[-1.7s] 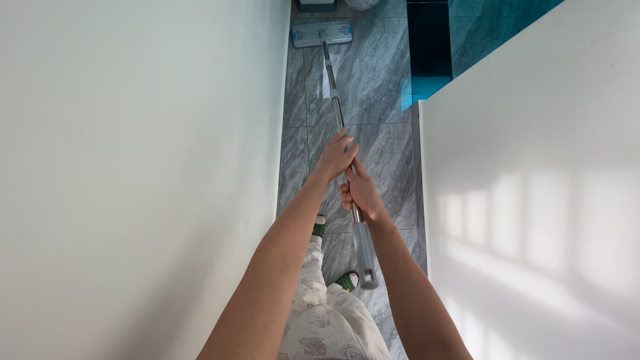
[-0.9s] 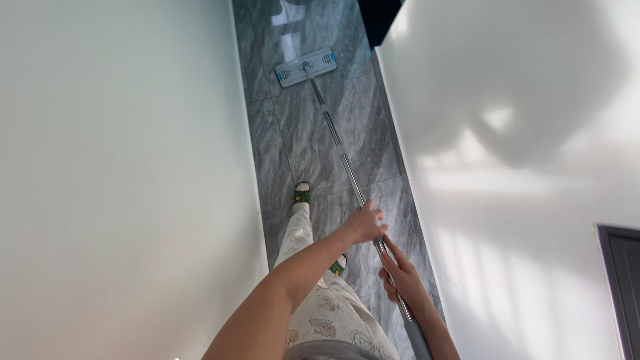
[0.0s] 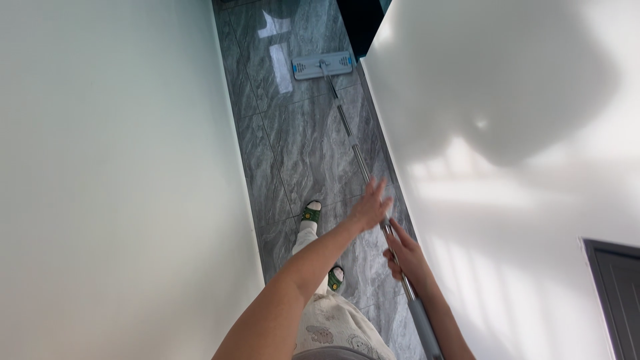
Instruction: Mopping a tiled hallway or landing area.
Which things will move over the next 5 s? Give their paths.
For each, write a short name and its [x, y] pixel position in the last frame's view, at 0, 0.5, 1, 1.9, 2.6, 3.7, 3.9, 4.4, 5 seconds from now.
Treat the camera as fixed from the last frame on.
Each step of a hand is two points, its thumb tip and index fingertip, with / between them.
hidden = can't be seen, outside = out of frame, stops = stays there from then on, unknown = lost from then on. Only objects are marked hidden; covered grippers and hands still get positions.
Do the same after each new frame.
grey flat mop with metal handle: [359, 158] [342, 48] [346, 73] [401, 253] [405, 195] [392, 286] [393, 328] [357, 298] [288, 212]
left hand: [389, 200]/[381, 180] [310, 159]/[297, 156] [332, 174]/[325, 180] [443, 335]/[412, 306] [387, 199]/[381, 206] [403, 287]/[376, 271] [409, 333]/[376, 311] [374, 298]/[349, 279] [300, 246]/[299, 249]
right hand: [390, 236]/[391, 219] [363, 101]/[367, 93] [366, 131]/[370, 122] outside [436, 271]/[434, 250] outside outside outside [307, 262]/[307, 243]

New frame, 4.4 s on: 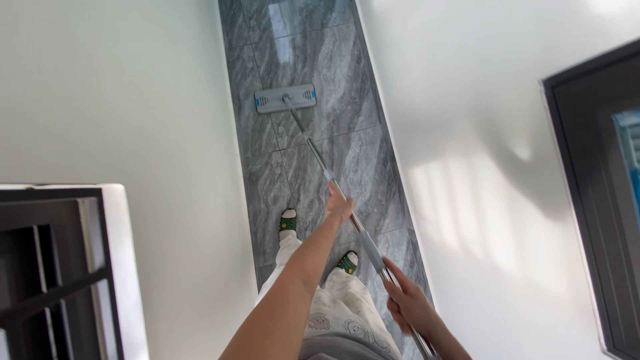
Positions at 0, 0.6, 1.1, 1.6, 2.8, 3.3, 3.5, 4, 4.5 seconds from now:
grey flat mop with metal handle: [331, 180] [264, 71] [286, 158] [315, 264] [258, 115] [274, 135] [279, 151] [314, 276] [339, 349]
left hand: [351, 199]/[327, 182] [281, 145]/[280, 153] [299, 178]/[298, 185] [345, 286]/[315, 266] [290, 189]/[295, 184] [323, 235]/[303, 221] [326, 255]/[307, 240] outside outside
right hand: [385, 281]/[385, 260] [280, 122]/[283, 113] [310, 219]/[316, 201] outside [286, 147]/[285, 144] [301, 175]/[282, 161] [304, 191]/[287, 179] [322, 305]/[325, 294] [326, 338]/[336, 330]

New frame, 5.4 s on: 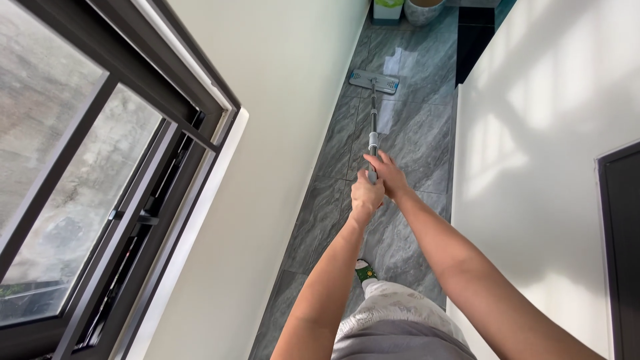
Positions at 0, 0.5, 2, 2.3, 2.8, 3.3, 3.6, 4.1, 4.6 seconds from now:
grey flat mop with metal handle: [374, 124] [353, 226] [426, 157] [430, 156] [430, 201] [461, 289] [468, 288] [465, 172] [442, 137]
left hand: [380, 177]/[366, 173] [356, 339]/[336, 294] [447, 221]/[432, 190] [468, 230]/[444, 211] [457, 256]/[437, 241] outside/[457, 317] [489, 341]/[457, 303] [436, 222]/[433, 231] [427, 186]/[425, 192]
right hand: [371, 174]/[367, 155] [337, 274]/[349, 274] [450, 188]/[424, 195] [439, 198]/[433, 205] [455, 280]/[448, 273] outside outside [473, 226]/[469, 228] [436, 185]/[444, 174]

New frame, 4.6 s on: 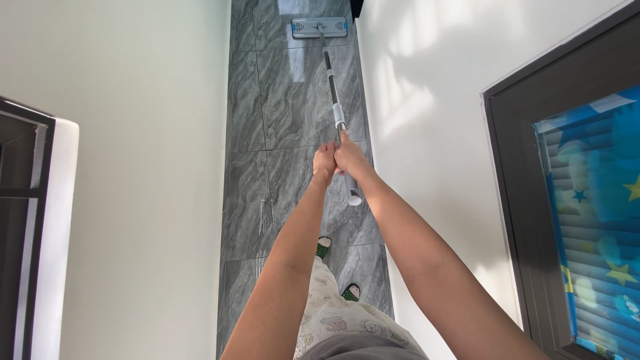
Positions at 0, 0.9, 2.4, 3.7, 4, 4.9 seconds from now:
grey flat mop with metal handle: [333, 90] [365, 249] [308, 152] [311, 352] [277, 315] [275, 284]
left hand: [333, 145]/[334, 151] [390, 294]/[374, 260] [315, 230]/[308, 228] outside/[331, 354] [300, 303]/[282, 290] [293, 302]/[283, 289]
right hand: [339, 146]/[345, 130] [393, 359]/[393, 330] [319, 215]/[326, 186] outside outside outside/[290, 352]

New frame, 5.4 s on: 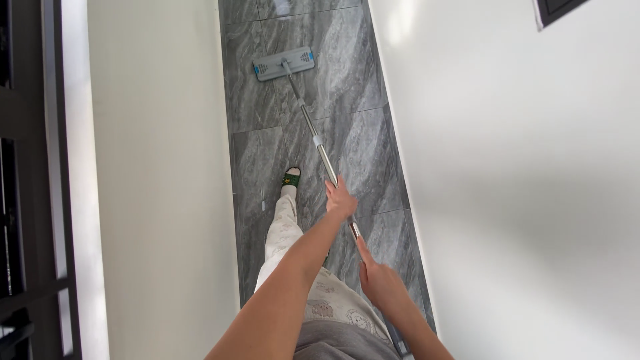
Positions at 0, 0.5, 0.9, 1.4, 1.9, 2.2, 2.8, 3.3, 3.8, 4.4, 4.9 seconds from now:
grey flat mop with metal handle: [323, 155] [309, 138] [267, 46] [246, 10] [278, 94] [291, 143] [275, 57] outside [289, 34] [364, 150] [357, 83]
left hand: [352, 198]/[337, 173] [335, 178]/[322, 155] [287, 87]/[271, 85] [266, 56]/[269, 65] [309, 148]/[290, 127] [325, 201]/[299, 178] [314, 114]/[288, 100] [275, 22]/[264, 24] [325, 90]/[296, 77] [389, 201]/[358, 178] [382, 133]/[353, 114]
right hand: [360, 261]/[364, 232] [335, 230]/[339, 203] [275, 115]/[280, 93] [259, 75]/[264, 69] [297, 172]/[296, 177] [313, 228]/[316, 230] [294, 126]/[296, 136] [252, 18]/[245, 10] [318, 99]/[313, 96] [393, 226]/[388, 225] [383, 145]/[379, 144]

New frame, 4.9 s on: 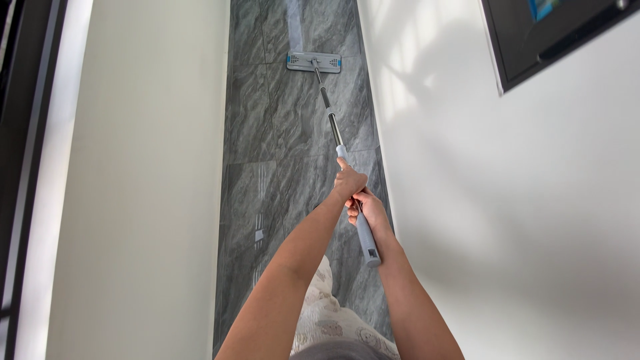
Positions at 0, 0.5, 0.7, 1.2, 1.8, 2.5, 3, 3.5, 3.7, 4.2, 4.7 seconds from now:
grey flat mop with metal handle: [335, 130] [329, 42] [333, 35] [348, 87] [383, 185] [368, 88] [363, 64] [377, 133] [388, 180] [399, 254] [375, 181]
left hand: [360, 178]/[334, 157] [353, 90]/[332, 80] [357, 84]/[333, 72] [372, 140]/[347, 122] [399, 237]/[372, 212] [385, 138]/[363, 122] [382, 115]/[358, 100] [392, 182]/[367, 162] [402, 223]/[377, 203] [412, 300]/[382, 271] [391, 225]/[367, 203]
right hand: [354, 191]/[350, 190] [345, 89]/[341, 87] [348, 85]/[345, 82] [367, 143]/[362, 141] [406, 265]/[399, 261] [387, 141]/[382, 140] [381, 115]/[378, 114] [398, 198]/[392, 194] [411, 250]/[405, 249] [424, 347]/[418, 340] [395, 251]/[388, 252]

